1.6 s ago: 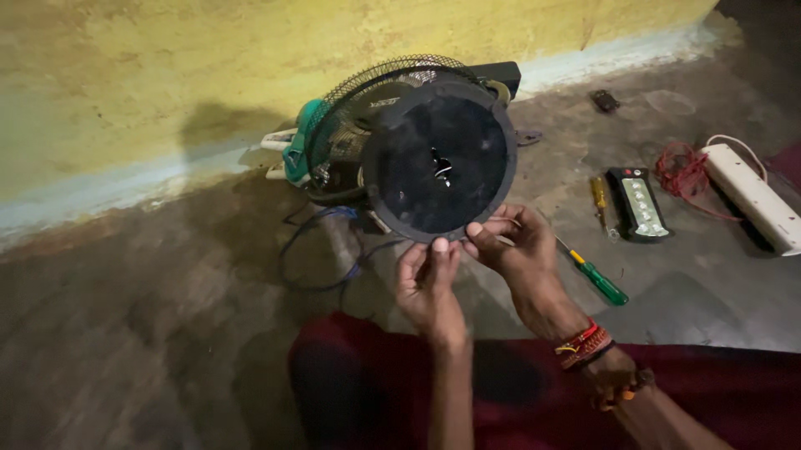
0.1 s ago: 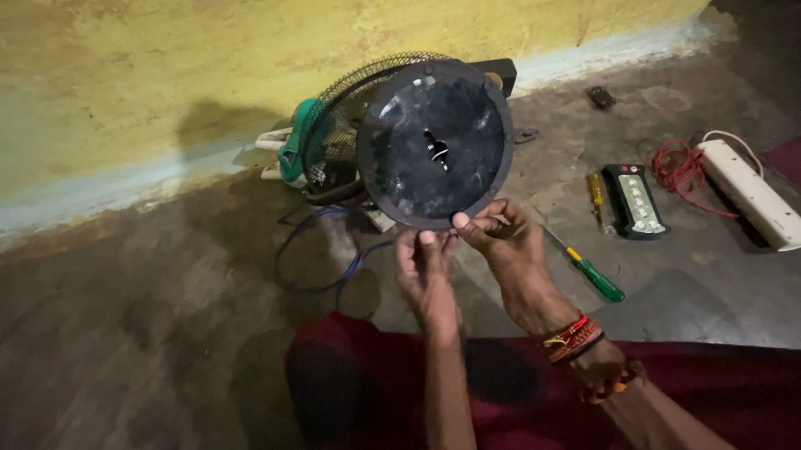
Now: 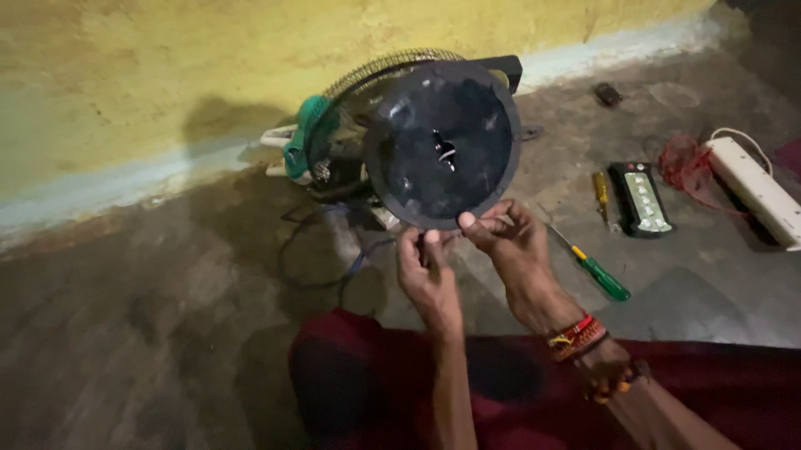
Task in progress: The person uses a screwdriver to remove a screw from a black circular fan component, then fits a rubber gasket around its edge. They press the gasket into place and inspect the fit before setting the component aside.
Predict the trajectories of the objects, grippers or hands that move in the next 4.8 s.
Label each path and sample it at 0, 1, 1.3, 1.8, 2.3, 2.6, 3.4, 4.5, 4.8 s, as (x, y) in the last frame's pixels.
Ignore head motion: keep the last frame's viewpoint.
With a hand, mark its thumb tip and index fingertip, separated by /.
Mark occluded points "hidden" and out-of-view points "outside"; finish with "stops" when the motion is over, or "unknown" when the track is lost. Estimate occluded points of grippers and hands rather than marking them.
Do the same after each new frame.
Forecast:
left hand: (431, 233)/(430, 228) (431, 236)/(432, 231) (433, 235)/(428, 227) (445, 234)/(436, 239) (460, 238)/(450, 235) (454, 240)/(455, 235) (455, 240)/(460, 236) (395, 221)/(384, 217) (393, 192)/(376, 178)
right hand: (463, 221)/(480, 221) (464, 227)/(479, 220) (471, 222)/(477, 222) (496, 212)/(501, 207) (481, 219)/(493, 203) (479, 217)/(491, 206) (482, 211)/(491, 209) (511, 178)/(514, 171) (521, 143)/(521, 133)

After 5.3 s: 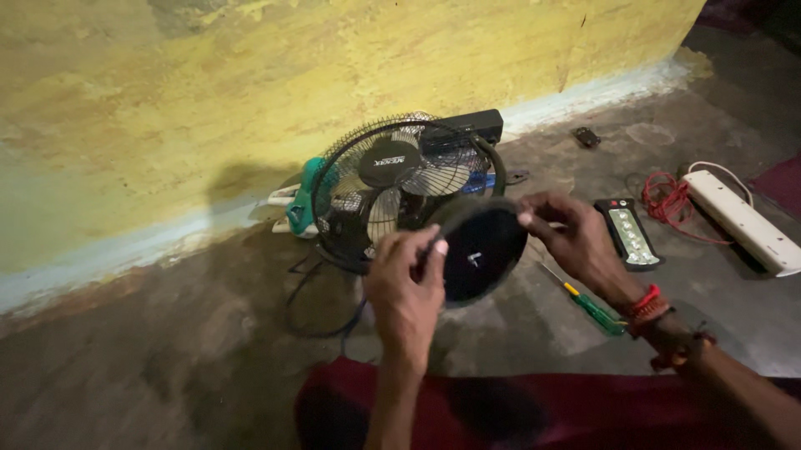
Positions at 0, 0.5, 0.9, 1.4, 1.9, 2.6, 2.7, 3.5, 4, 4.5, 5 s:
green-handled screwdriver: (583, 301) (583, 301) (583, 301) (583, 301) (580, 280) (519, 201) (518, 200) (512, 190) (517, 199) (517, 188) (506, 187)
left hand: (441, 251)/(435, 234) (442, 269)/(435, 260) (340, 194)/(312, 200) (439, 192)/(411, 165) (493, 220)/(475, 156) (488, 222)/(474, 154) (483, 226)/(474, 155) (472, 222)/(475, 150) (486, 187)/(497, 183) (498, 199)/(468, 136) (487, 210)/(465, 149)
right hand: (525, 219)/(524, 204) (529, 243)/(523, 234) (487, 165)/(494, 175) (537, 240)/(541, 235) (559, 248)/(566, 241) (514, 196)/(508, 201) (512, 193)/(507, 198) (504, 192)/(508, 189) (517, 173)/(505, 189) (518, 196)/(508, 212) (502, 201)/(499, 201)

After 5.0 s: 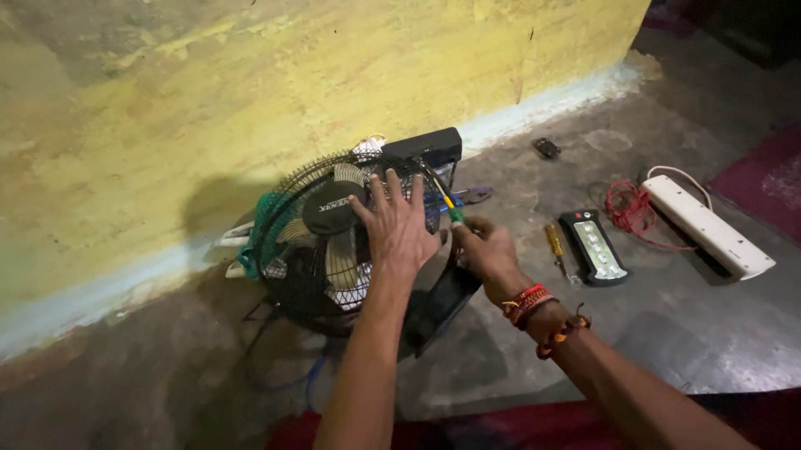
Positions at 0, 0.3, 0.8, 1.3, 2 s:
green-handled screwdriver: (456, 216) (457, 220) (510, 260) (505, 265) (505, 265)
left hand: (443, 238)/(414, 177) (453, 232)/(413, 180) (440, 232)/(403, 191) (308, 237)/(246, 251) (257, 244)/(267, 236)
right hand: (457, 227)/(456, 226) (470, 225)/(460, 235) (515, 263)/(524, 258) (411, 217)/(430, 219) (396, 220)/(432, 204)

